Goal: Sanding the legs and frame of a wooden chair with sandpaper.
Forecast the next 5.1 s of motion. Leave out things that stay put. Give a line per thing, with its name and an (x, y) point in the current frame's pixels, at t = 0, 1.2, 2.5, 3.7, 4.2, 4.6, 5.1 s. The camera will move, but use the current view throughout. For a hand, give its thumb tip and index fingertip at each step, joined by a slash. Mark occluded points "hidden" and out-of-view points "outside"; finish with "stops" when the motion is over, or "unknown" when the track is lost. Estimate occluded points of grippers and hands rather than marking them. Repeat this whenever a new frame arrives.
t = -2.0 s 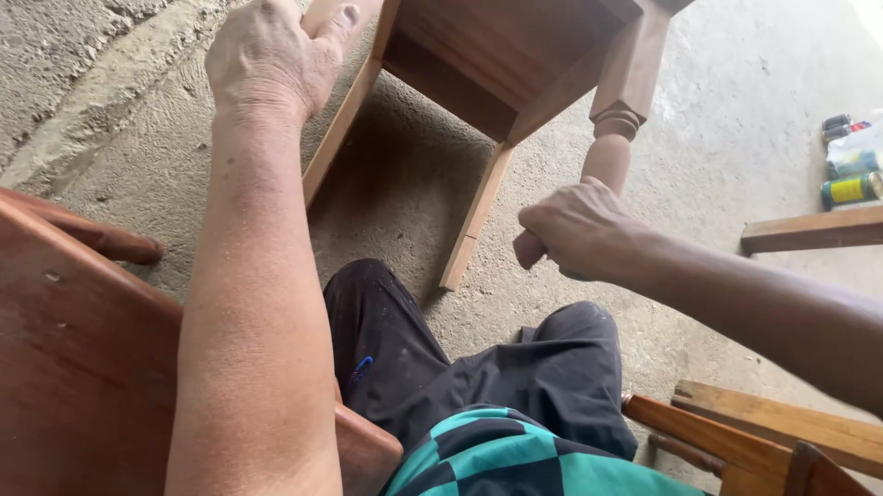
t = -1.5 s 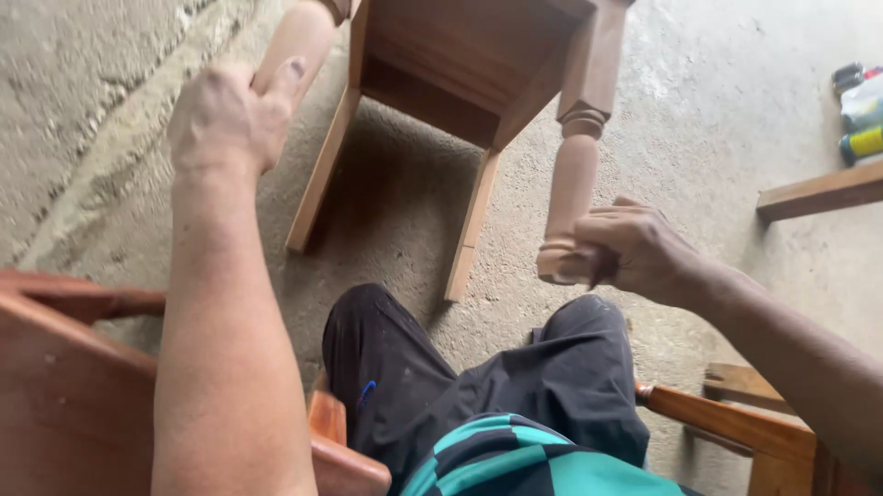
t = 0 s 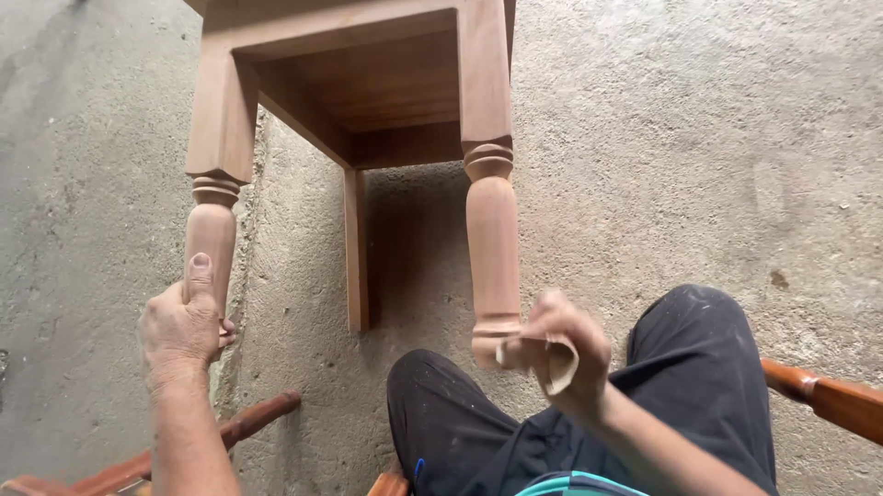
unfinished wooden chair: (379, 110) (376, 110) (368, 136) (377, 128) (361, 132) (360, 124) (362, 121)
piece of sandpaper: (549, 358) (538, 370) hidden (470, 263) (465, 224) (483, 300) (486, 308)
left hand: (200, 253)/(217, 296) (202, 253)/(216, 298) (156, 295)/(208, 306) (169, 288)/(184, 297) (175, 290)/(183, 295) stops
right hand: (516, 318)/(525, 324) (508, 353)/(527, 347) unknown

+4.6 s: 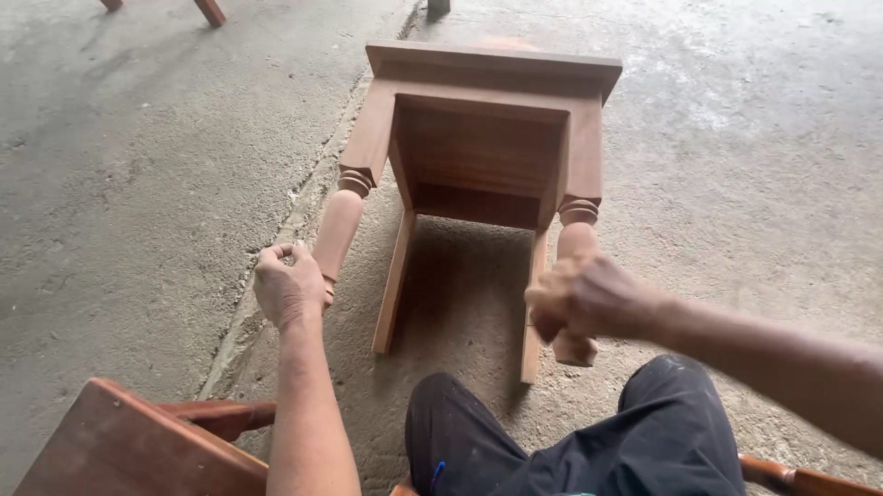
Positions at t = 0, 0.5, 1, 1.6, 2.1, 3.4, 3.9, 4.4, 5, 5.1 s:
unfinished wooden chair: (479, 165) (477, 164) (480, 162) (475, 160) (493, 160) (716, 146) (685, 159) (680, 176) (665, 186) (665, 186)
piece of sandpaper: (542, 317) (551, 318) (566, 243) (614, 353) (578, 339) outside outside outside (806, 409) (731, 387)
left hand: (294, 244)/(294, 252) (295, 245)/(295, 252) (294, 246)/(293, 252) (294, 237)/(300, 257) (333, 232)/(338, 252) (688, 244)/(726, 246) (516, 291)/(456, 246) (552, 264)/(537, 219) (638, 271)/(631, 275) (721, 373)/(700, 360)
right hand: (549, 234)/(550, 232) (555, 241)/(562, 244) (560, 250)/(571, 255) (582, 344)/(609, 348) (565, 324)/(593, 329) (847, 350)/(794, 311) outside outside (806, 392)/(781, 394) (745, 382)/(743, 383)

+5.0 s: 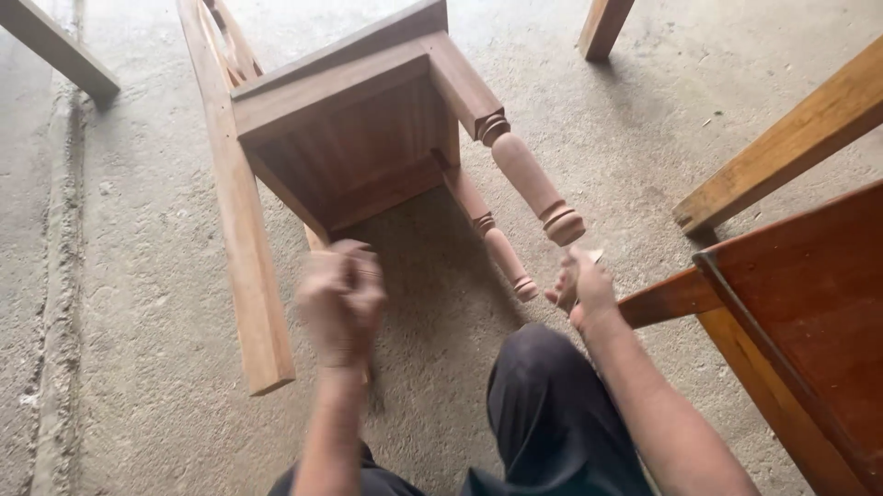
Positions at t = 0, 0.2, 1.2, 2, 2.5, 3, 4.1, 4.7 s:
unfinished wooden chair: (359, 158) (359, 158) (359, 158) (346, 141) (342, 142) (345, 137) (344, 142) (337, 150)
piece of sandpaper: (582, 262) (519, 288) (542, 235) (520, 146) (518, 146) (521, 148) (538, 157) (512, 217)
left hand: (361, 253)/(362, 258) (493, 288)/(481, 284) (427, 237)/(433, 239) (286, 232)/(215, 190) (272, 234)/(215, 199) (276, 231)/(220, 196) (275, 237)/(214, 201) (270, 226)/(209, 197)
right hand: (573, 249)/(563, 262) (531, 273)/(534, 273) (533, 254)/(537, 233) (520, 144)/(508, 134) (517, 154)/(504, 143) (528, 147)/(517, 145) (525, 159)/(512, 146) (514, 211)/(501, 220)

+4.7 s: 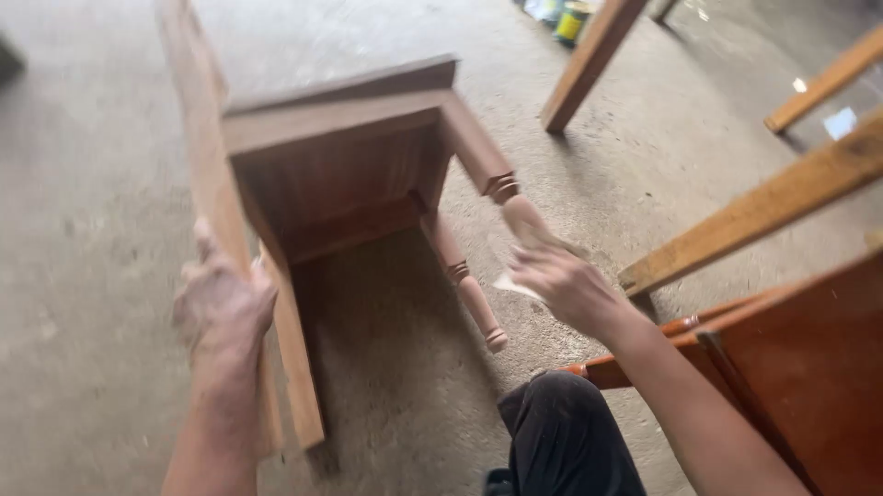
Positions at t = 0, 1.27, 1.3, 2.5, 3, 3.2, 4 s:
unfinished wooden chair: (338, 186) (310, 198) (311, 199) (357, 180) stops
piece of sandpaper: (521, 278) (531, 275) (530, 269) (540, 250) (551, 255) (514, 215) (521, 221)
left hand: (261, 262)/(191, 223) (254, 262)/(184, 224) (254, 262)/(185, 224) (267, 281)/(202, 218) stops
right hand: (524, 273)/(510, 279) (540, 268)/(514, 267) (537, 266)/(511, 264) (553, 244)/(540, 227) (559, 250)/(554, 235) (529, 214)/(524, 212) (528, 226)/(524, 220)

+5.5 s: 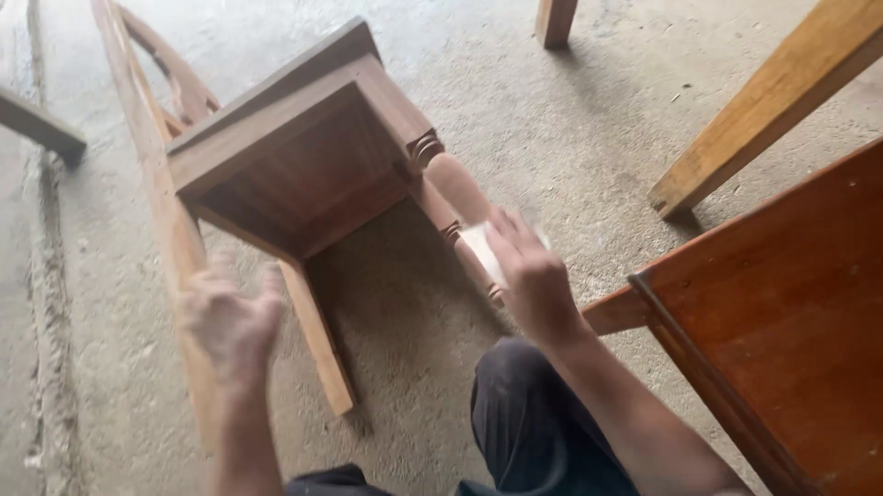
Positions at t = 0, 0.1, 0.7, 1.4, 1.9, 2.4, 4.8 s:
unfinished wooden chair: (290, 172) (293, 188) (262, 199) (291, 189) (300, 196) (303, 200) hidden
piece of sandpaper: (490, 248) (464, 212) (467, 230) (463, 295) (452, 267) (467, 291) (461, 265)
left hand: (278, 272)/(230, 260) (236, 297)/(160, 284) (210, 301)/(172, 310) (215, 287)/(171, 304) (210, 296)/(180, 330) (209, 304)/(195, 331) unknown
right hand: (492, 249)/(494, 228) (455, 233)/(455, 196) (466, 217)/(451, 205) (471, 288)/(466, 283) (460, 262)/(452, 261) (478, 287)/(473, 282) (477, 262)/(478, 256)

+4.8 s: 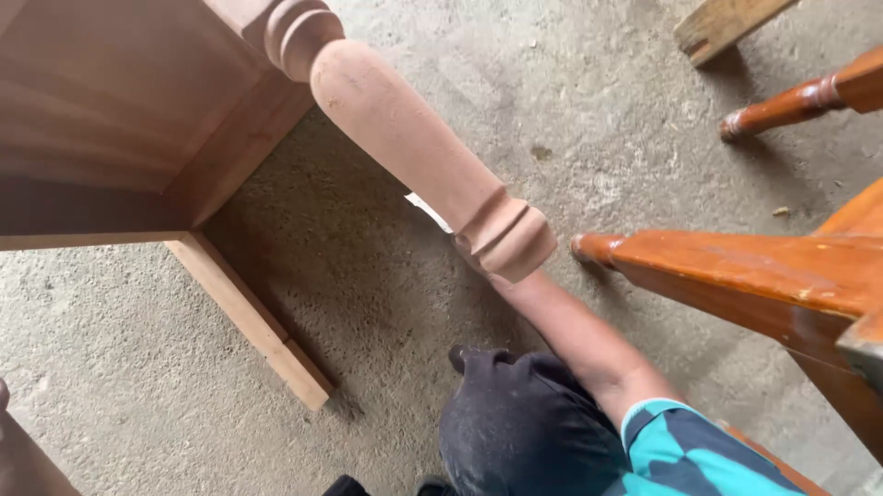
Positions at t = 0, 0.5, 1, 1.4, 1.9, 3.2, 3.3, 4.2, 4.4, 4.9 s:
unfinished wooden chair: hidden (131, 142) (98, 154) (142, 193) (154, 194) (108, 128) (101, 132) (95, 115) (97, 119) (100, 112)
piece of sandpaper: (428, 209) (449, 225) (442, 227) (426, 214) (407, 206) (289, 93) (298, 103) (363, 142) (316, 100) (316, 105)
right hand: (450, 202)/(450, 190) (432, 171)/(423, 158) (449, 212)/(434, 202) (429, 207)/(422, 206) (420, 200)/(406, 200) (303, 119)/(266, 124) (312, 114)/(276, 121) (355, 137)/(347, 142) (331, 132)/(325, 125) (326, 131)/(323, 99)

